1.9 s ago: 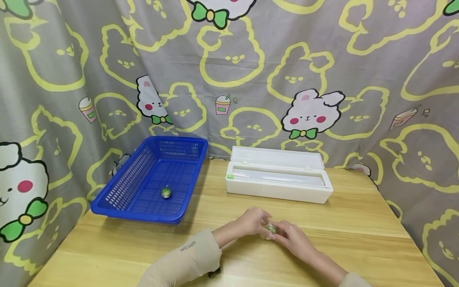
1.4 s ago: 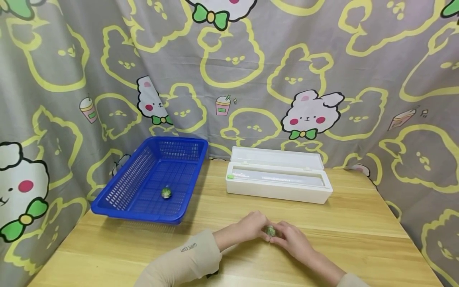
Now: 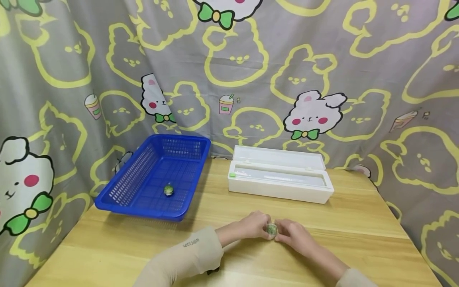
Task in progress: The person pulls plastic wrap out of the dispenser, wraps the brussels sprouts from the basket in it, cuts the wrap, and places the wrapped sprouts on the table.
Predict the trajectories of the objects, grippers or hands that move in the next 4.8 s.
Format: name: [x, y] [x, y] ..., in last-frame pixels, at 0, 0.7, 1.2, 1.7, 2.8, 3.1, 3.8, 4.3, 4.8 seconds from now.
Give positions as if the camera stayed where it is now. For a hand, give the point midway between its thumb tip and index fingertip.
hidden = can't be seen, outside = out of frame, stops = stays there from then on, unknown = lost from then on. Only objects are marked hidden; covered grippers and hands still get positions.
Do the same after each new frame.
plastic-wrapped brussels sprout: [272, 230] [270, 233] [286, 231] [319, 225] [335, 212] stops
left hand: [271, 235] [263, 229] [254, 218] [247, 216] [241, 196] [241, 185] [242, 175] stops
right hand: [275, 231] [268, 237] [285, 234] [318, 226] [333, 213] [336, 210] [331, 187] [321, 185] [320, 182]

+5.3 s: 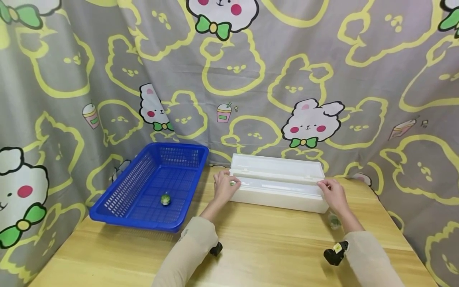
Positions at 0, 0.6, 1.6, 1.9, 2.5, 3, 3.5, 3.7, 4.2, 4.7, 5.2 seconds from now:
clear plastic wrap sheet: [278, 185] [279, 181] [281, 178] [281, 177] [283, 176] [283, 174] [283, 172] [284, 172] [285, 170] [285, 168] [286, 165]
left hand: [241, 183] [240, 173] [240, 163] [241, 161] [241, 157] [241, 155] [241, 152] [241, 151] [241, 148] [242, 144] [243, 140]
right hand: [321, 184] [324, 178] [331, 172] [334, 169] [337, 167] [338, 164] [340, 161] [341, 160] [343, 157] [346, 153] [348, 149]

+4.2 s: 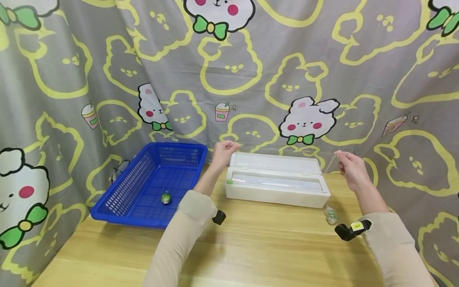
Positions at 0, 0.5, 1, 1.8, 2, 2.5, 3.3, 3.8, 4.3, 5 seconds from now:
clear plastic wrap sheet: [283, 167] [283, 164] [284, 162] [285, 158] [285, 157] [286, 153] [287, 156] [292, 163] [293, 179] [291, 202]
left hand: [240, 146] [241, 142] [241, 138] [242, 130] [241, 128] [241, 123] [240, 126] [239, 136] [237, 168] [234, 215]
right hand: [338, 153] [341, 149] [344, 145] [349, 135] [350, 132] [355, 127] [363, 132] [374, 147] [379, 183] [378, 227]

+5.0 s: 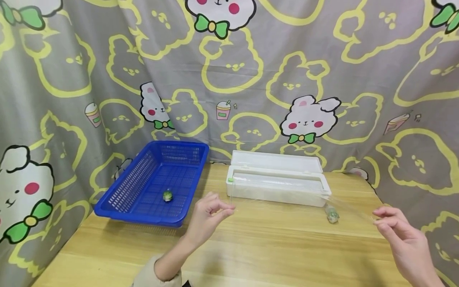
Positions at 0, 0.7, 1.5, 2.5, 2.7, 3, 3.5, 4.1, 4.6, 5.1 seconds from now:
clear plastic wrap sheet: [291, 200] [289, 216] [284, 227] [278, 229] [279, 228] [278, 225] [279, 226] stops
left hand: [234, 212] [236, 243] [233, 266] [226, 282] [227, 283] [229, 265] [229, 263] [225, 263] [227, 249] [226, 249]
right hand: [378, 226] [373, 253] [352, 278] [336, 277] [336, 271] [330, 270] stops

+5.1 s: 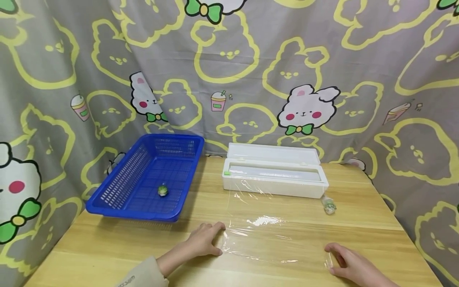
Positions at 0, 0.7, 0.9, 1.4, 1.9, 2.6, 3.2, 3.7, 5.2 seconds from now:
left hand: [224, 245] [219, 246] [217, 243] [209, 221] [182, 191] [169, 178] [173, 182] [171, 186] [166, 191]

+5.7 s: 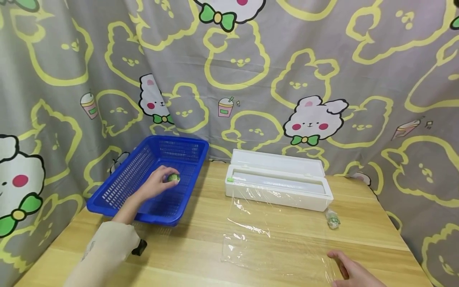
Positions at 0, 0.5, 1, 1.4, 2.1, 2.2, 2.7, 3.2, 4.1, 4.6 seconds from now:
bare green brussels sprout: [174, 179] [200, 190] [245, 219] [261, 231] [273, 243] stops
left hand: [177, 180] [207, 193] [251, 225] [267, 238] [280, 252] [280, 253] [280, 256] [268, 244] [227, 263] [226, 266]

